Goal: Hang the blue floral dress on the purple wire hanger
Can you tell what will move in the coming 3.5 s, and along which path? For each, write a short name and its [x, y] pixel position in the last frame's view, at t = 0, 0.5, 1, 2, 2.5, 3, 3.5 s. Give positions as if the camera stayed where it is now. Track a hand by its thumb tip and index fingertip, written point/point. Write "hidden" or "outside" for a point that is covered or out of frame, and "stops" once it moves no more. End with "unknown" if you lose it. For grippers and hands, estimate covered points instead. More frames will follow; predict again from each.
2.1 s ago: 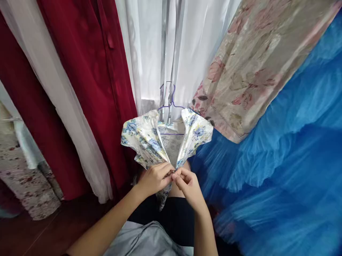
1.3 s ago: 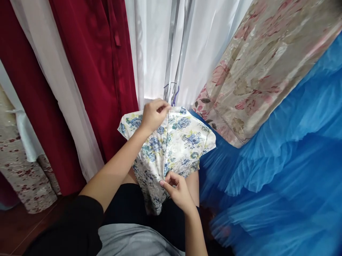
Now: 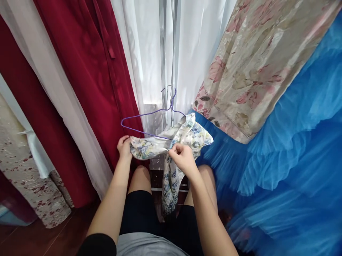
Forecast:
blue floral dress: [172, 155] [178, 166] [202, 197] [168, 161] [177, 161] [181, 156] [172, 154]
purple wire hanger: [165, 121] [165, 121] [165, 121] [177, 125] [181, 118] [176, 116] [171, 117]
left hand: [132, 138]/[128, 137] [176, 151]/[174, 151] [189, 204]/[188, 195] [151, 123]/[153, 123] [157, 120]/[158, 123] [144, 119]/[144, 122] [139, 124]/[139, 129]
right hand: [171, 152]/[176, 157] [171, 174]/[171, 171] [214, 176]/[213, 179] [185, 142]/[186, 146] [218, 124]/[222, 120] unknown

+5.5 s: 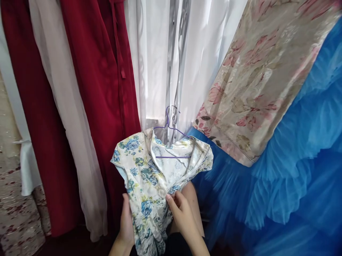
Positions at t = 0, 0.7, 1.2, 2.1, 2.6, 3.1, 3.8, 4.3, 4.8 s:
blue floral dress: [155, 182] [167, 176] [170, 175] [168, 175] [165, 163] [181, 168] [166, 220] [185, 234] [184, 208]
left hand: [146, 192]/[149, 180] [174, 204]/[178, 205] [171, 146]/[170, 150] [166, 143]/[172, 138] [128, 133]/[123, 128] [139, 164]/[139, 163] [178, 180]/[183, 182] [180, 177]/[180, 176] unknown
right hand: [167, 194]/[171, 203] [173, 208]/[178, 213] [176, 210]/[182, 218] [167, 146]/[168, 153] [166, 162]/[168, 171] [185, 176]/[187, 186] [167, 199]/[170, 201] [182, 209]/[184, 209] [211, 172]/[210, 167]

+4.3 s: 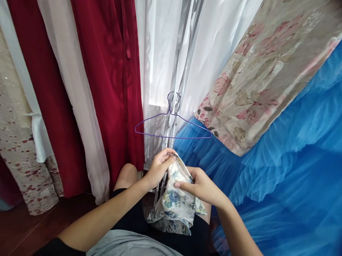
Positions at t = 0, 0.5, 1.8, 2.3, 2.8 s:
blue floral dress: [176, 199] [178, 182] [164, 151] [162, 157] [167, 152]
purple wire hanger: [172, 125] [172, 125] [168, 118] [166, 121] [169, 121]
right hand: [176, 182]/[178, 182] [205, 156]/[204, 152] [203, 134]/[204, 138] unknown

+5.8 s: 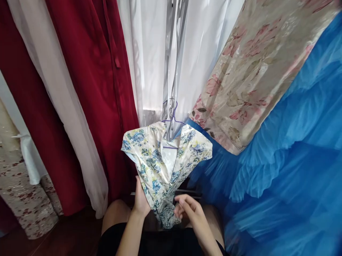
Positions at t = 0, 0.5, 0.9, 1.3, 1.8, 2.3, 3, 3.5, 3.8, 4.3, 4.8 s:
blue floral dress: [165, 169] [166, 168] [167, 169] [171, 162] [170, 160] [170, 159] [168, 158] [170, 163] [169, 159] [167, 157] [166, 162]
left hand: [139, 173]/[155, 169] [156, 178]/[154, 172] [153, 178]/[146, 171] [175, 189]/[177, 189] [171, 188]/[172, 191] [173, 188]/[174, 192] [173, 196]/[173, 199] [175, 130]/[177, 131] [166, 120]/[167, 124] [134, 125]/[136, 127] unknown
right hand: [180, 197]/[175, 200] [172, 184]/[175, 192] [180, 184]/[178, 193] [175, 187]/[175, 194] [173, 186]/[173, 194] [176, 186]/[178, 187] [179, 133]/[181, 137] [180, 134]/[181, 139] [174, 148]/[173, 151] [164, 148]/[167, 153] [159, 163]/[163, 170]

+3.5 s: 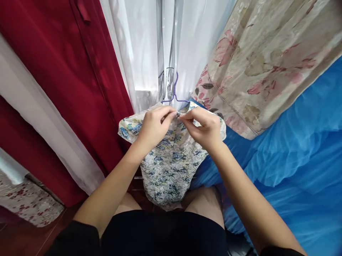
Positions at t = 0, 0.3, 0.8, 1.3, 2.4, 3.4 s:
blue floral dress: [170, 156] [169, 151] [166, 147] [166, 151] [194, 158] [177, 184]
left hand: [175, 113]/[178, 115] [162, 99]/[164, 105] [118, 108]/[123, 111] unknown
right hand: [183, 117]/[183, 125] [175, 136]/[174, 140] [162, 137]/[166, 142] [158, 153]/[162, 161] [188, 169]/[175, 171] [199, 168]/[196, 166]

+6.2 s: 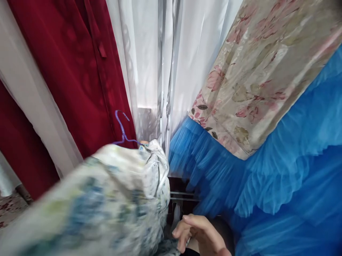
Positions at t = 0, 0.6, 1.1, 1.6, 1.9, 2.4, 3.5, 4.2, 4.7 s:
blue floral dress: hidden hidden [149, 171] [149, 175] [149, 175] [155, 167] [154, 176] [154, 165] [161, 167]

